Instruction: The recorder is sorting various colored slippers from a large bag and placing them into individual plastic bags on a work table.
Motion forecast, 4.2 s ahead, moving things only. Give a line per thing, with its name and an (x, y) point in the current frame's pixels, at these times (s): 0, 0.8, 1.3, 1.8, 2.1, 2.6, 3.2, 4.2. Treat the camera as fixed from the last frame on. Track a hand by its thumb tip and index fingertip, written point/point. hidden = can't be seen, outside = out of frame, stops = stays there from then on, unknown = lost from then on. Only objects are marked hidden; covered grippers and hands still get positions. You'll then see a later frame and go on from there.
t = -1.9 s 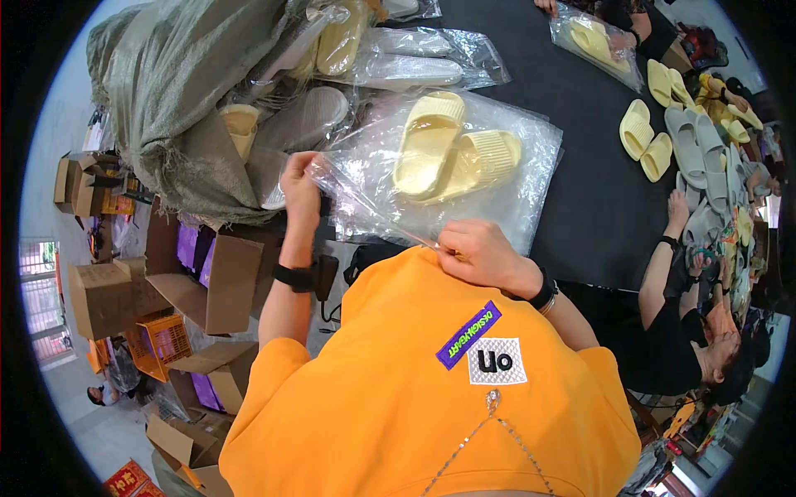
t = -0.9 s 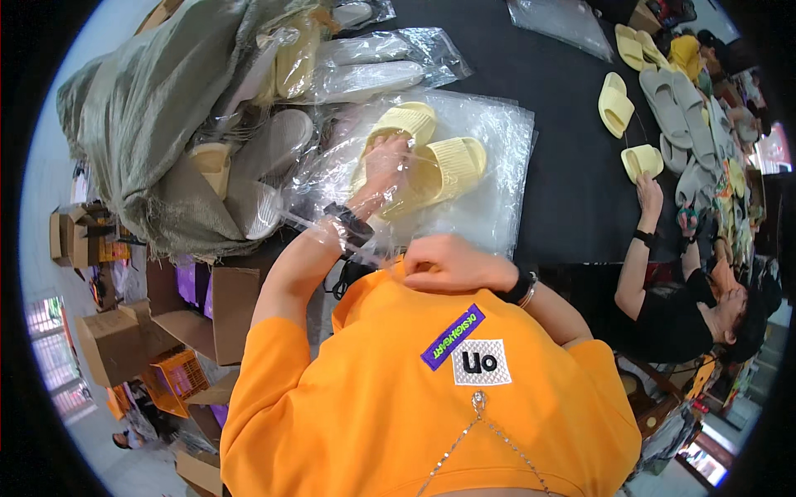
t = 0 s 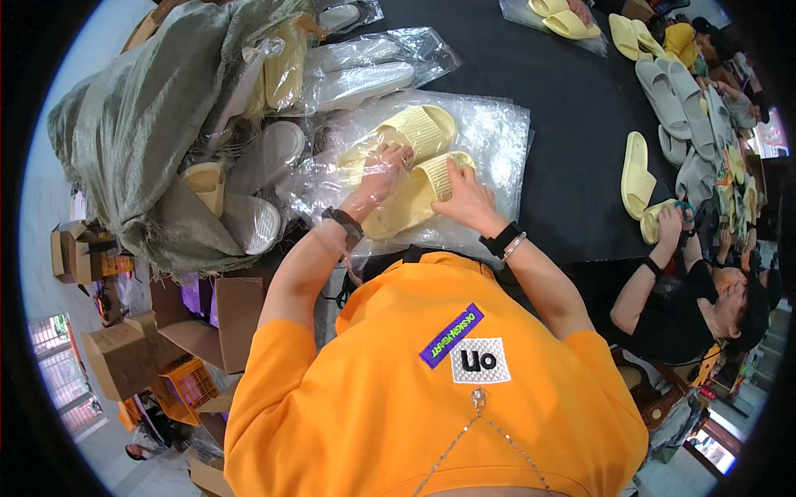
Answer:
pair of yellow slippers: (405, 171) (393, 174) (373, 179) (232, 121) (443, 131) (360, 156) (475, 168) (348, 171)
clear plastic bag: (379, 180) (431, 174) (432, 178) (437, 178) (439, 214) (430, 174) (419, 170) (419, 170)
left hand: (406, 161)/(408, 153) (398, 183)/(403, 171) (369, 188)/(372, 174) (235, 113)/(246, 93) (423, 115)/(421, 101) (359, 157)/(356, 149) (477, 172)/(481, 161) (344, 176)/(340, 166)
right hand: (439, 206)/(454, 161) (543, 220)/(545, 219) (531, 186)/(527, 180) (543, 192)/(538, 187) (493, 210)/(490, 191) (488, 217)/(488, 195) (457, 246)/(463, 216) (458, 251)/(460, 214)

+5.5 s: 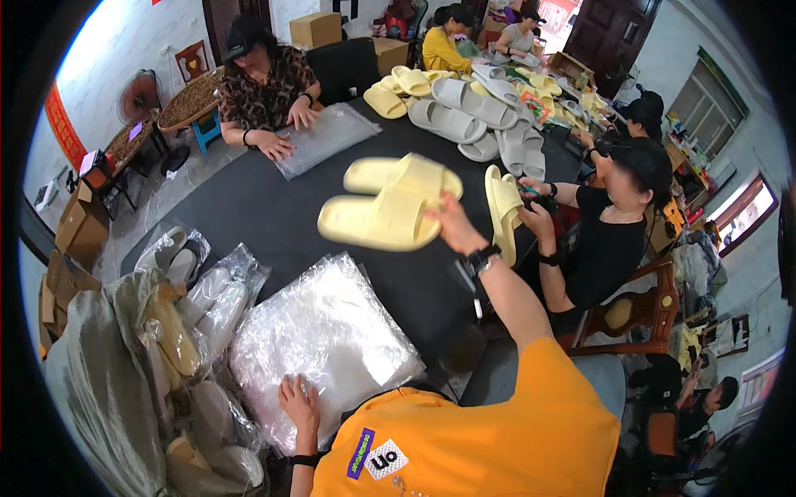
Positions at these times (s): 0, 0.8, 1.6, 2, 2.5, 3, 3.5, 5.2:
pair of yellow slippers: (389, 203) (422, 182) stops
pair of white slippers: (220, 304) (220, 304) (207, 260) (271, 297) (338, 341) (337, 340) (332, 349) (331, 353)
clear plastic bag: (226, 294) (226, 294) (207, 253) (253, 304) (319, 360) (324, 356) (319, 362) (317, 359)
left hand: (308, 390)/(294, 377) (268, 348)/(253, 333) (190, 271)/(199, 271) (224, 361)/(227, 348) (274, 391)/(256, 384) (282, 409)/(273, 394) (284, 420)/(287, 412) (334, 363)/(331, 344)
right hand: (423, 211)/(426, 193) (369, 395)/(342, 379) (375, 396)/(344, 381) (367, 322)/(351, 312) (386, 321)/(385, 302) (392, 320)/(394, 301) (399, 355)/(394, 316) (400, 327)/(396, 323)

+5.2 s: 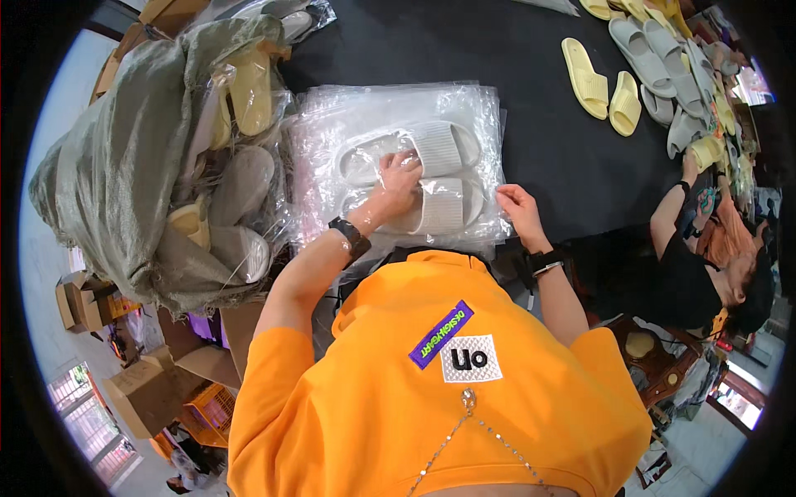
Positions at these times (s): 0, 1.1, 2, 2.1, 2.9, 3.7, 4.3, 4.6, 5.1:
pair of white slippers: (413, 176) (329, 109) (353, 119) (392, 155) (418, 149) (400, 158) (362, 155) (452, 160) (641, 97)
clear plastic bag: (398, 174) (438, 199) (412, 182) (396, 177) (395, 168) (395, 168) (395, 168) hidden hidden
left hand: (411, 188)/(421, 168) (282, 147)/(262, 110) (346, 134)/(346, 118) (398, 169)/(404, 146) (423, 151)/(432, 136) (402, 169)/(408, 151) (366, 166)/(370, 147) (407, 180)/(418, 157) (371, 213)/(370, 189)
right hand: (501, 197)/(500, 190) (499, 197)/(503, 182) (478, 207)/(483, 183) (480, 221)/(485, 196) (469, 224)/(481, 200) (441, 233)/(444, 194) (458, 193)/(464, 160) (470, 179)/(472, 160) (627, 125)/(660, 127)

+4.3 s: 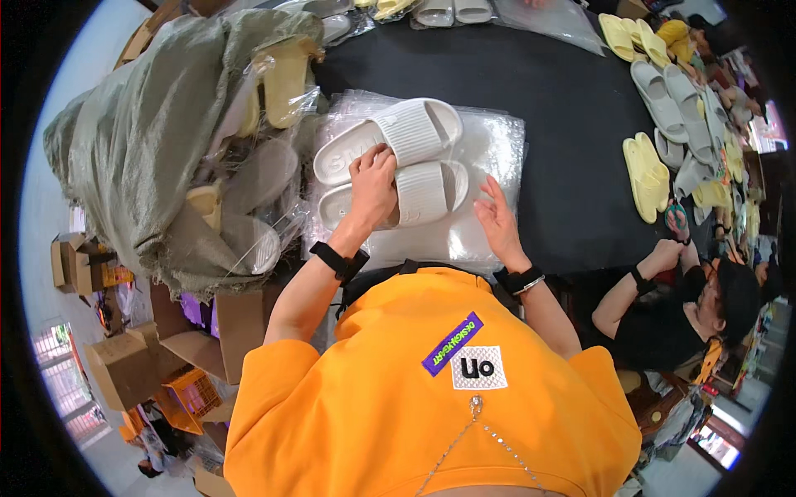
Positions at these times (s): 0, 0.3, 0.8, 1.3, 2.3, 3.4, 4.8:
pair of white slippers: (392, 165) (449, 185) (627, 137) (622, 152) stops
stack of clear plastic bags: (417, 180) (417, 180) (417, 180) (418, 183) (415, 182) (435, 183) (438, 198)
left hand: (386, 177)/(393, 159) (424, 196)/(438, 175) (383, 224)/(385, 200) (346, 185)/(322, 166) (435, 182)/(434, 154) (367, 179)/(347, 171) (430, 144)/(432, 120)
right hand: (471, 214)/(480, 183) (485, 203)/(488, 184) (637, 165)/(668, 169) (502, 187)/(508, 181) (497, 191)/(495, 186) (508, 187)/(511, 177) (494, 189)/(493, 179)

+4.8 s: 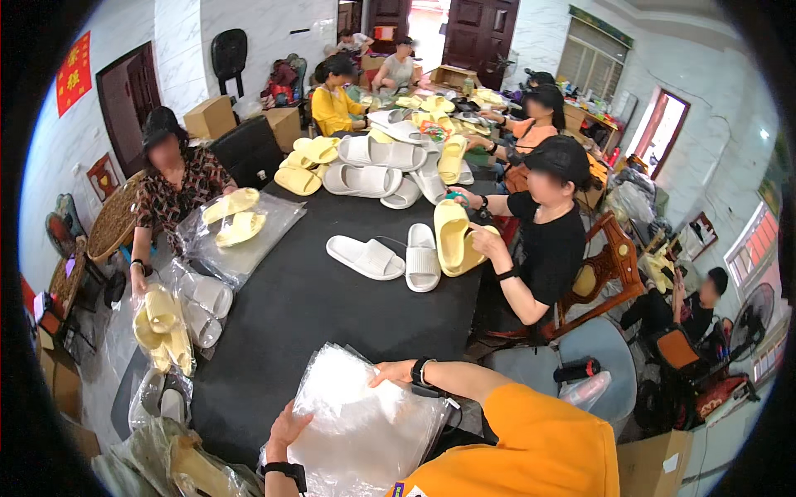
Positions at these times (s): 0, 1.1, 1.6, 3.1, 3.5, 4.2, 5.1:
stack of clear plastic bags: (358, 429) (348, 435) (350, 437) (340, 442) stops
pair of yellow slippers: (199, 470) (199, 470) (199, 470) (199, 470) (199, 470) (204, 477) (341, 494)
clear plastic bag: (201, 473) (201, 473) (201, 473) (201, 473) (201, 473) (220, 485) (319, 494)
left hand: (311, 416)/(291, 400) (303, 416)/(290, 408) (377, 463)/(347, 439) (392, 489)/(365, 474) (393, 485)/(367, 471) (246, 482)/(230, 481) outside
right hand: (370, 386)/(362, 380) (399, 394)/(388, 392) (405, 394)/(396, 388) (420, 433)/(394, 421) (414, 433)/(390, 424) unknown

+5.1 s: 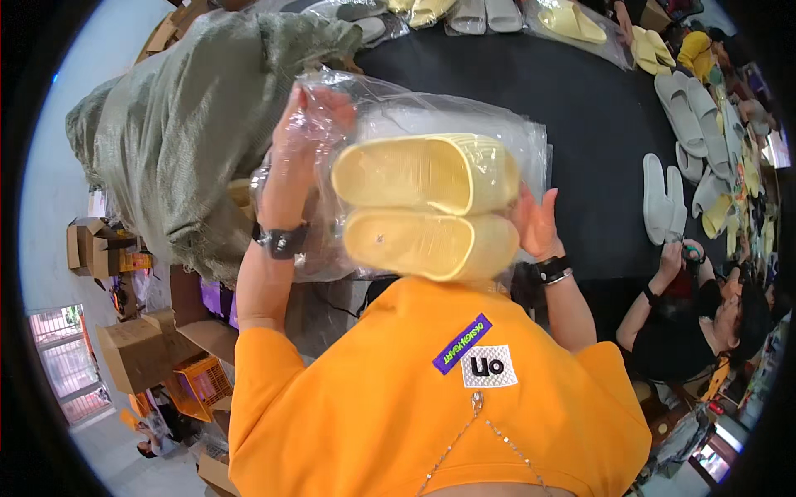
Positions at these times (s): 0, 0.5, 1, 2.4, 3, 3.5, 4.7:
pair of yellow slippers: (425, 206) (465, 210) (467, 206) (471, 201) (404, 178) (331, 109) (450, 138)
clear plastic bag: (398, 186) (433, 203) (444, 202) (450, 198) (461, 200) (487, 189) (457, 206)
left hand: (293, 85)/(320, 89) (347, 149)/(341, 133) (360, 196)/(374, 193) (476, 211)/(477, 198) (396, 186)/(399, 174) (318, 111)/(316, 97) (438, 135)/(430, 132)
right hand: (517, 197)/(503, 167) (529, 211)/(536, 196) (536, 204)/(539, 193) (536, 237)/(532, 236) (565, 254)/(563, 259) (574, 243)/(572, 246) (518, 253)/(519, 244)

